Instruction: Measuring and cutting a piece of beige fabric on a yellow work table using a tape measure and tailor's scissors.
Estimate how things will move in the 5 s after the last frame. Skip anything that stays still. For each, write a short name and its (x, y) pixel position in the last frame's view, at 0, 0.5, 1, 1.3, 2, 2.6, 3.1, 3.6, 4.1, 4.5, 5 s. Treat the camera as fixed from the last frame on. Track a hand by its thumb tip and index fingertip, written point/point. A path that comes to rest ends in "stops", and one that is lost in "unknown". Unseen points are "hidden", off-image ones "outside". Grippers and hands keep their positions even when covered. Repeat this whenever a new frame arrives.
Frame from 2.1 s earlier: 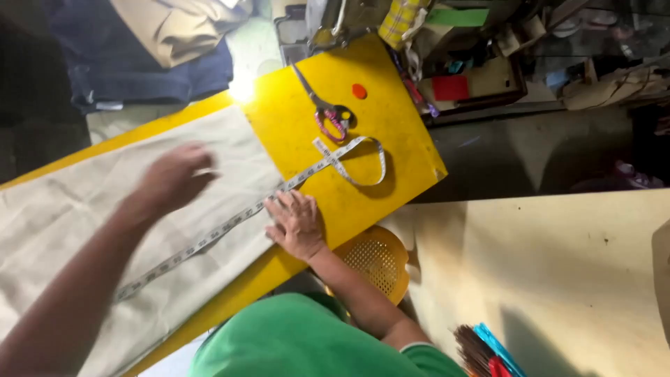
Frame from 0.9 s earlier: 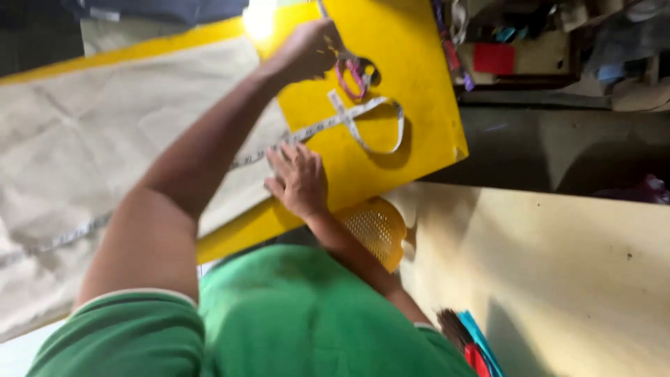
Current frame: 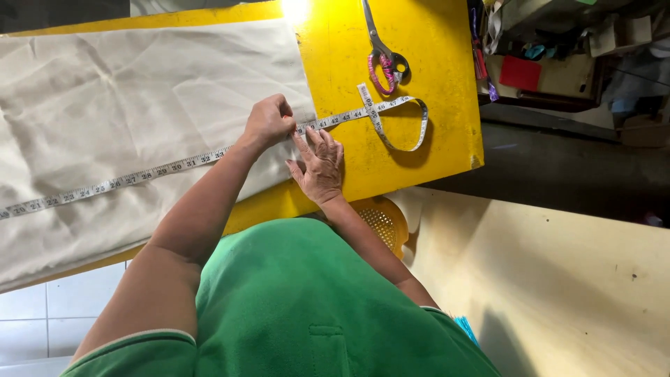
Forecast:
white tape measure: (209, 158) (211, 157) (177, 167) (142, 173) (199, 159) (270, 172) (358, 155) (306, 132) (303, 157) (302, 151) (304, 127)
round red tailor's chalk: hidden hidden hidden (218, 104) (130, 182) hidden hidden hidden hidden hidden hidden
left hand: (290, 123)/(292, 117) (293, 121)/(293, 116) (290, 115)/(289, 107) (222, 91)/(225, 86) (163, 186)/(147, 169) (212, 188)/(217, 188) (283, 159)/(285, 157) (264, 168)/(266, 161) (277, 162)/(281, 158) (283, 154)/(288, 151) (287, 164)/(284, 143)
right hand: (288, 161)/(293, 133) (286, 161)/(292, 136) (283, 163)/(293, 139) (288, 162)/(290, 134) (292, 138)/(293, 131) (437, 134)/(429, 130) (286, 171)/(278, 153) (316, 152)/(311, 123) (315, 169)/(307, 148) (320, 152)/(313, 148) (311, 126)/(317, 137)

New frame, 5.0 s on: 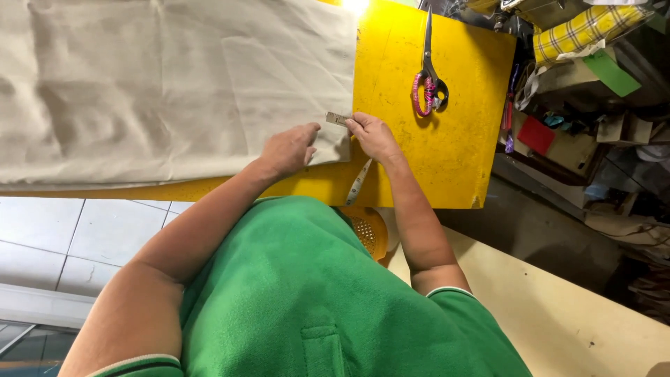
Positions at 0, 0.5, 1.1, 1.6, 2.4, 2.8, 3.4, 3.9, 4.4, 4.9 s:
white tape measure: (341, 120) (341, 122) (343, 122) (343, 121) (344, 120) (344, 121) (343, 121) (343, 121) (363, 180) (363, 182)
round red tailor's chalk: hidden hidden hidden hidden hidden hidden hidden (322, 105) (339, 110) (341, 109)
left hand: (315, 150)/(318, 129) (311, 146)/(329, 123) (309, 144)/(329, 123) (310, 145)/(329, 125) (310, 147)/(329, 123) (311, 147)/(329, 123) (310, 147)/(330, 122) (334, 117)/(334, 103) (342, 117)/(343, 109) (341, 113)/(344, 106)
right hand: (349, 121)/(350, 133) (350, 123)/(353, 134) (350, 123)/(355, 132) (350, 123)/(355, 123) stops

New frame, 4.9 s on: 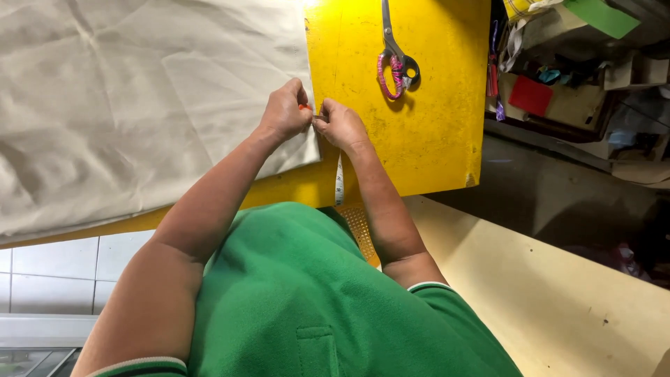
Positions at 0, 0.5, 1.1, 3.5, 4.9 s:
white tape measure: (339, 180) (340, 180) (298, 124) (300, 226) outside
round red tailor's chalk: (303, 107) (287, 119) (261, 138) hidden (430, 64)
left hand: (304, 112)/(305, 103) (314, 106)/(311, 100) (272, 120)/(271, 122) unknown
right hand: (316, 122)/(323, 119) (318, 123)/(322, 120) (315, 125)/(322, 130) (341, 258)/(348, 198) (427, 69)/(439, 63)

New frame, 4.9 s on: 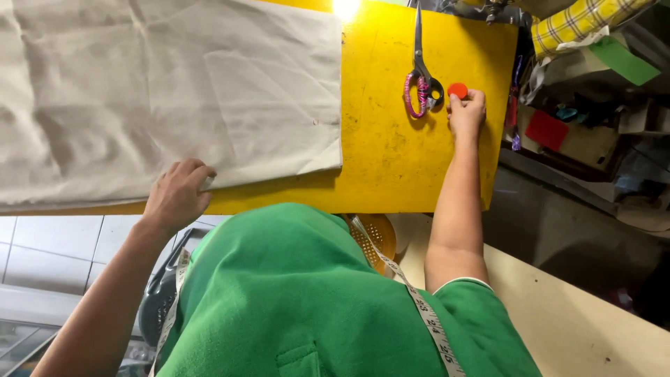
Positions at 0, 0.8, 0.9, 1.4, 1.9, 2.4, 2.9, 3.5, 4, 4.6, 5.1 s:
pink-handled tailor's scissors: (420, 72) (420, 72) (420, 72) (420, 72) (420, 72) (420, 72) (424, 65) (335, 124) (262, 180) (227, 196) (214, 200)
beige fabric trousers: (167, 99) (168, 97) (160, 97) (152, 92) (165, 98) (174, 101) (170, 110) (150, 119) stops
left hand: (207, 195)/(212, 175) (207, 201)/(200, 174) (211, 198)/(205, 167) (159, 177)/(156, 172) (49, 104)/(71, 81) (112, 187)/(120, 162) (181, 175)/(172, 151) (269, 166)/(271, 150) (232, 189)/(250, 199) (238, 237)/(244, 201) (214, 240)/(227, 214)
right hand: (452, 96)/(464, 91) (330, 160)/(336, 163) (323, 153)/(331, 158) (299, 119)/(308, 121) (256, 96)/(265, 96) (332, 164)/(334, 152) (409, 85)/(433, 60) (325, 128)/(322, 108) (255, 172)/(245, 152) (292, 157)/(297, 139) (291, 133)/(306, 112)

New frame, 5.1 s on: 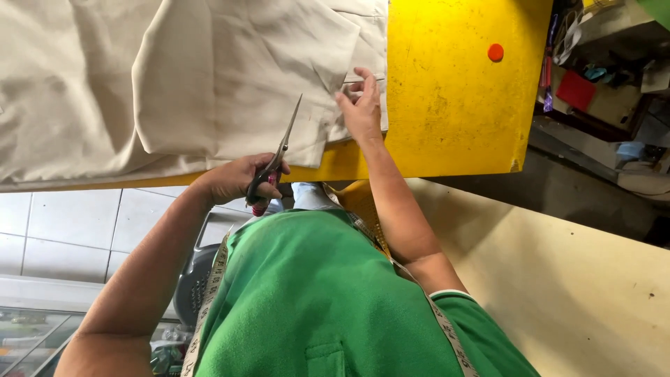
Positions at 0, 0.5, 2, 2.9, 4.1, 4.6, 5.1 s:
pink-handled tailor's scissors: (277, 159) (266, 165) (283, 175) (286, 183) (286, 180) (271, 168) (298, 166)
left hand: (280, 198)/(287, 174) (277, 201)/(282, 181) (284, 213)/(286, 206) (287, 215)/(287, 207) (286, 217)/(289, 203) (267, 216)/(279, 203) (293, 208)/(300, 199)
right hand: (336, 96)/(351, 74) (330, 129)/(336, 112) (326, 128)/(328, 132) (323, 134)/(324, 138) (322, 129)/(323, 132) (340, 122)/(342, 110) (333, 122)/(337, 116)

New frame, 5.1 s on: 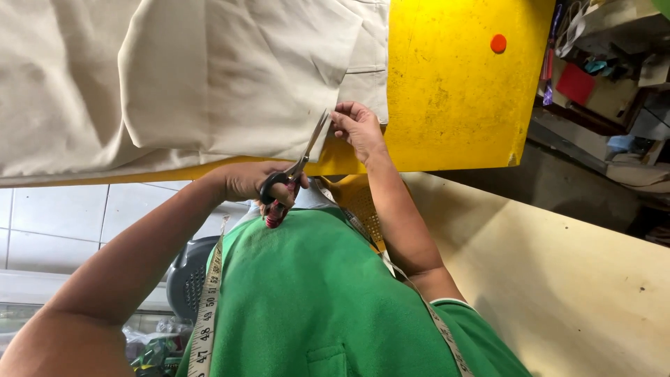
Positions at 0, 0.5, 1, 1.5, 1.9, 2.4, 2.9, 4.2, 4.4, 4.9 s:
pink-handled tailor's scissors: (299, 165) (303, 165) (309, 163) (306, 165) (309, 161) (309, 161) (309, 158) (311, 145) stops
beige fabric trousers: (191, 84) (190, 85) (189, 84) (188, 85) (187, 82) (186, 81) (188, 79) (184, 71) stops
left hand: (292, 206)/(299, 196) (298, 200)/(306, 189) (302, 199)/(309, 180) (300, 202)/(308, 183) (302, 197)/(310, 177) (302, 199)/(310, 180) (305, 191)/(311, 173) (306, 183)/(312, 163) (304, 184)/(311, 165) (305, 177)/(314, 158)

